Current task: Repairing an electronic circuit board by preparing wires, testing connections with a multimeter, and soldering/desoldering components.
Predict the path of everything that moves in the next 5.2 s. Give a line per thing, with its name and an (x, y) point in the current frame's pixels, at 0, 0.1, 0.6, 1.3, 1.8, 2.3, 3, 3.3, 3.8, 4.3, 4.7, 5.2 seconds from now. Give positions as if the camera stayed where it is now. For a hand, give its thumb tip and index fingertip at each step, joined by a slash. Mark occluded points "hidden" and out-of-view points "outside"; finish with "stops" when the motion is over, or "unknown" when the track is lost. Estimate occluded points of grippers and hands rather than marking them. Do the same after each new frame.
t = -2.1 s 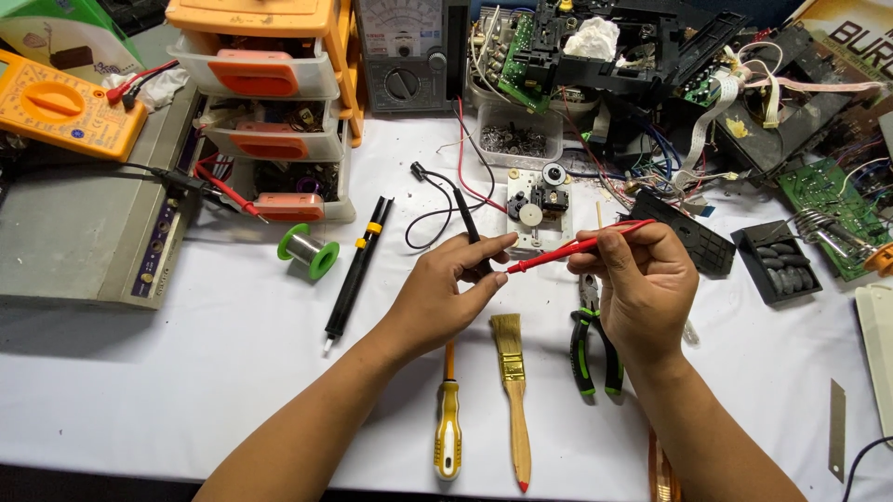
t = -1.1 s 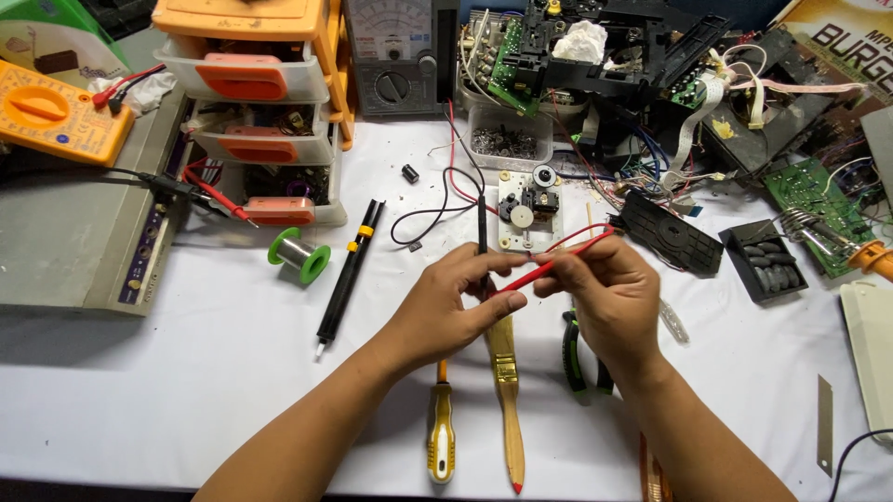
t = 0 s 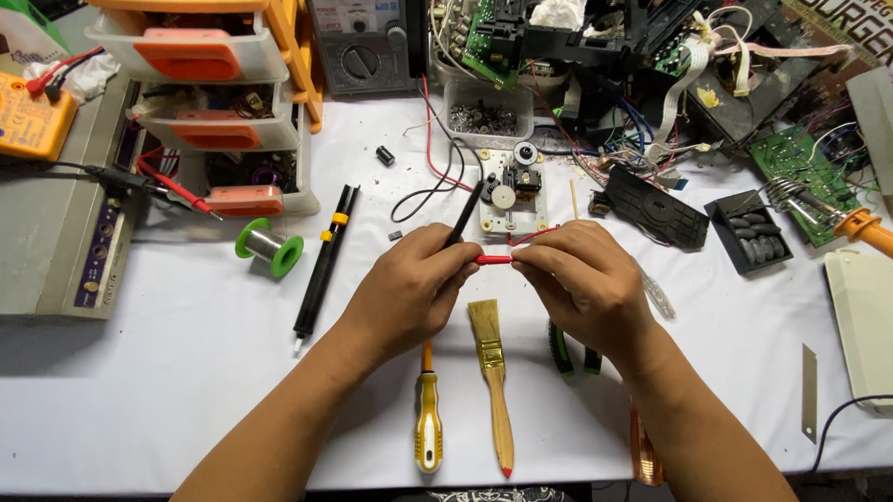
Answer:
red multimeter probe: (483, 259) (483, 261) (483, 261) (483, 265) (484, 265) (489, 269) (493, 274) (492, 274) (481, 259) (511, 243) (554, 223) (541, 232)
black multimeter probe: (459, 229) (462, 229) (460, 231) (464, 236) (467, 235) (468, 237) (482, 246) (482, 245) (463, 227) (472, 217) (445, 203) (447, 217)
left hand: (468, 261)/(481, 258) (467, 261)/(479, 260) (464, 262)/(477, 262) (467, 264)/(481, 265) (468, 264)/(480, 264) (485, 270)/(487, 261) (483, 274)/(489, 270) (480, 272)/(487, 271) (476, 260)/(480, 253) (478, 266)/(500, 222) (458, 249)/(483, 201) (479, 249)/(476, 219)
right hand: (516, 252)/(510, 257) (514, 252)/(508, 257) (516, 260)/(512, 251) (515, 260)/(512, 263) (513, 262)/(510, 267) (518, 266)/(517, 265) (515, 273)/(511, 274) (515, 272)/(508, 275) (504, 262)/(504, 253) (501, 257)/(494, 236) (583, 212)/(564, 208) (537, 243)/(548, 215)

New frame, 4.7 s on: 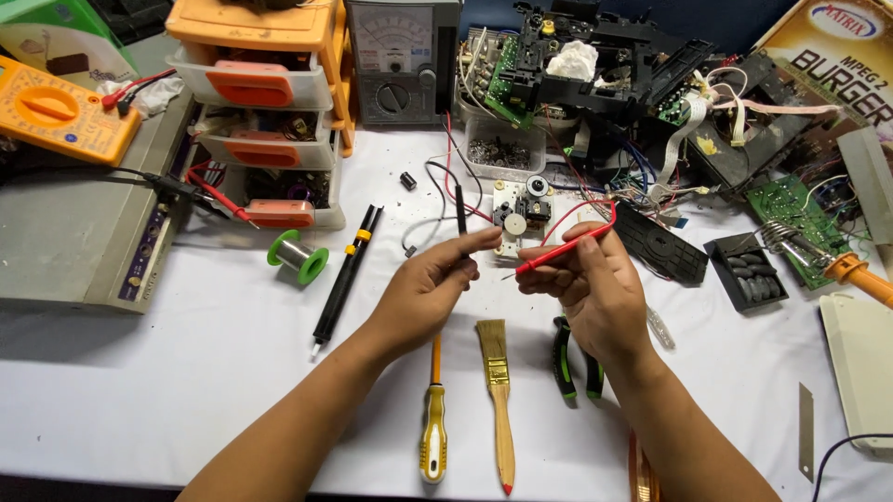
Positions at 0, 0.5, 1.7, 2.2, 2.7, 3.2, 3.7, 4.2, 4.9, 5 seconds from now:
red multimeter probe: (561, 250) (548, 257) (625, 230) (638, 247) (630, 229) (647, 241) stops
black multimeter probe: (462, 226) (462, 239) (422, 213) (437, 247) (439, 265) hidden hidden hidden (432, 275) (432, 275)
optical drive mechanism with small green circuit board: (523, 216) (523, 216) (523, 216) (523, 216) (523, 216) (523, 216) (531, 219) (527, 204) (538, 201) (538, 201)
left hand: (471, 268)/(497, 226) (491, 270)/(488, 242) (437, 227)/(440, 198) (437, 267)/(431, 208) (427, 279)/(430, 241) (474, 278)/(487, 234) (500, 259)/(526, 226) (506, 244)/(519, 192) (518, 240)/(527, 186) (520, 237)/(528, 187)
right hand: (587, 241)/(571, 237) (544, 267)/(555, 243) (655, 222)/(634, 217) (661, 208)/(626, 199) (616, 217)/(600, 225) (642, 212)/(619, 238) stops

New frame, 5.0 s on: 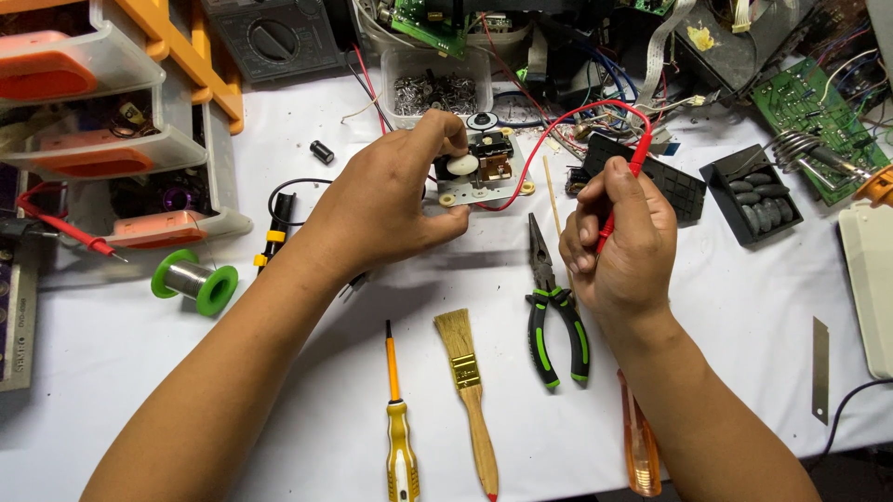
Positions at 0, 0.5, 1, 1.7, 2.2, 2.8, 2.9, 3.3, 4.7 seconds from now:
red multimeter probe: (619, 195) (621, 195) (634, 201) (665, 222) (629, 190) (550, 201) (546, 203) (541, 202) (546, 207)
black multimeter probe: (354, 284) (354, 284) (354, 284) (354, 284) hidden hidden hidden hidden (255, 194)
optical drive mechanism with small green circuit board: (476, 165) (475, 164) (462, 132) (441, 74) (428, 232) (441, 243) (439, 243) (429, 243) (432, 240)
left hand: (463, 211)/(460, 146) (459, 210)/(465, 156) (454, 125)/(466, 114) (356, 69)/(375, 53) (370, 219)/(380, 220) (396, 236)/(402, 226) (388, 236)/(390, 223) (370, 238)/(374, 220) (304, 222)/(305, 200)
right hand: (619, 160)/(585, 194) (622, 160)/(588, 194) (639, 161)/(597, 194) (691, 201)/(615, 172) (655, 147)/(590, 161) (548, 187)/(511, 196) (545, 189)/(508, 198) (545, 190)/(509, 198) (520, 207)/(510, 189)

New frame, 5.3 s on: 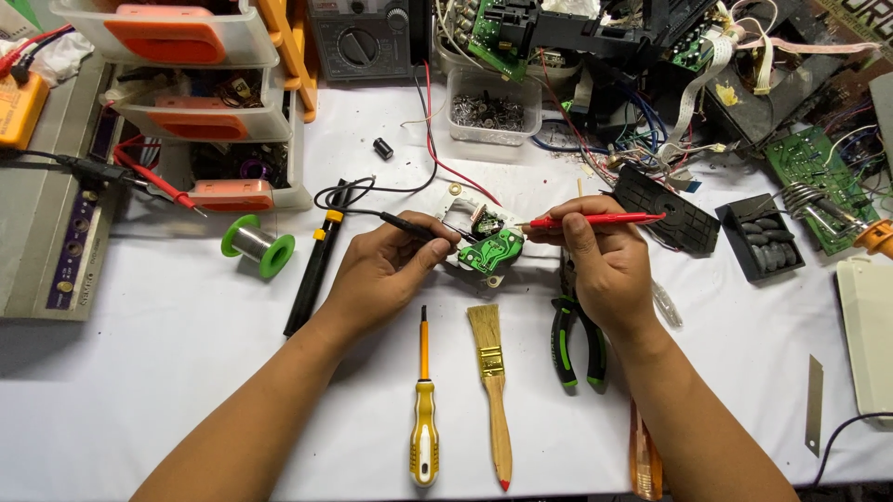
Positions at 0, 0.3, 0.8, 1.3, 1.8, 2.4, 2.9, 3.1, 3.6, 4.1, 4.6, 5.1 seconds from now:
red multimeter probe: (586, 219) (586, 221) (593, 222) (589, 224) (586, 224) (577, 224) (574, 227) (574, 227) (557, 249) (606, 215) (607, 190) (361, 54)
black multimeter probe: (419, 233) (417, 231) (421, 232) (419, 232) (418, 237) (421, 233) (421, 235) (420, 234) (418, 235) (359, 189) (360, 198) (389, 272)
left hand: (449, 240)/(452, 232) (450, 244)/(454, 237) (446, 247)/(453, 240) (447, 247)/(451, 243) (446, 249)/(452, 244) (445, 249)/(451, 244) (445, 248)/(451, 243) (445, 249)/(451, 244) (445, 248)/(451, 243) (388, 217)/(383, 174) (378, 272)/(379, 193) (390, 287)/(411, 229)
right hand: (572, 215)/(556, 218) (567, 219)/(550, 221) (570, 215)/(554, 224) (573, 215)/(557, 232) (557, 219)/(545, 236) (549, 220)/(541, 225) (539, 224)/(535, 228) (540, 224)/(535, 228) (523, 248)/(519, 252) (591, 208)/(569, 204) (578, 213)/(571, 175) (370, 98)/(379, 86)

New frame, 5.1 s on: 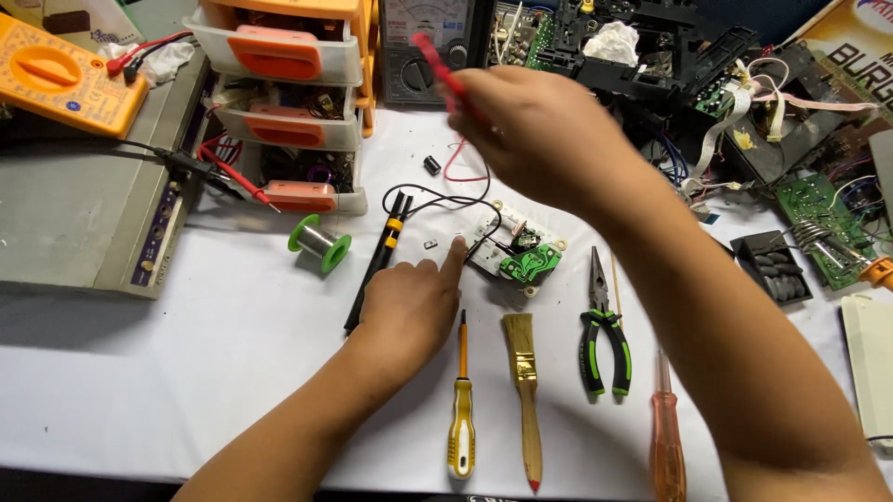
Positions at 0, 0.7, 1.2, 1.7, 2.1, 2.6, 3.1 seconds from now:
red multimeter probe: (449, 81) (432, 177) stops
optical drive mechanism with small green circuit board: (516, 250) (516, 250) (516, 250) (516, 250) (503, 251) (507, 253) (503, 237)
black and yellow desoldering pump: (378, 262) (393, 229) (403, 228) (427, 249) (428, 241) (410, 208) (381, 173)
left hand: (434, 291)/(456, 239) (379, 262)/(379, 237) (405, 223)/(406, 195) (433, 224)/(448, 210) (429, 221)/(442, 204) (385, 186)/(416, 164) (354, 182)/(363, 146)
right hand: (455, 118)/(461, 108) (494, 178)/(494, 155) (485, 214)/(484, 211) (511, 233)/(517, 176) (491, 291)/(494, 195) (538, 255)/(488, 224) (516, 266)/(472, 260)

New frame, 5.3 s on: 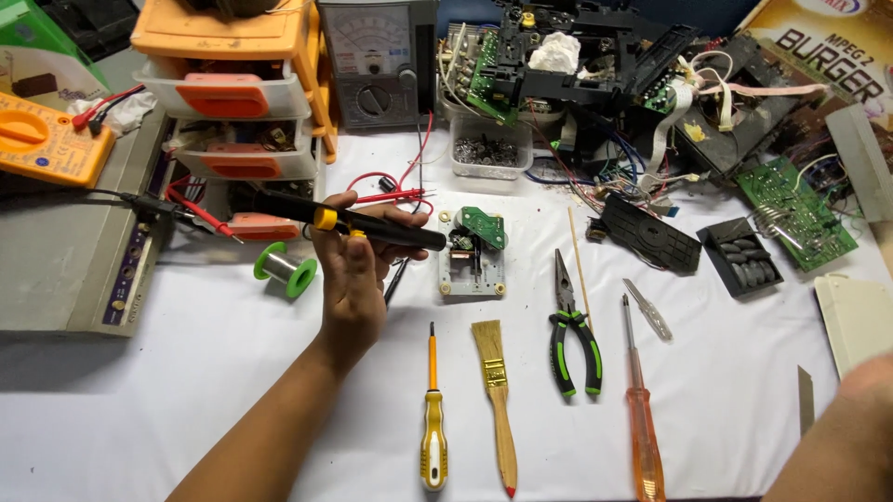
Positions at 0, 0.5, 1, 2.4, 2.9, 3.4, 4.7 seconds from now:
black and yellow desoldering pump: (353, 223) (403, 188) (417, 210) (429, 212) (427, 212) (432, 215) (441, 216)
orange soldering iron: hidden (722, 207) (636, 251) (613, 260) stops
left hand: (346, 245)/(353, 200) (401, 217)/(400, 148) (420, 234)/(414, 168) (435, 233)/(431, 179) (434, 232)/(434, 181) (441, 234)/(440, 183) (451, 237)/(453, 187)

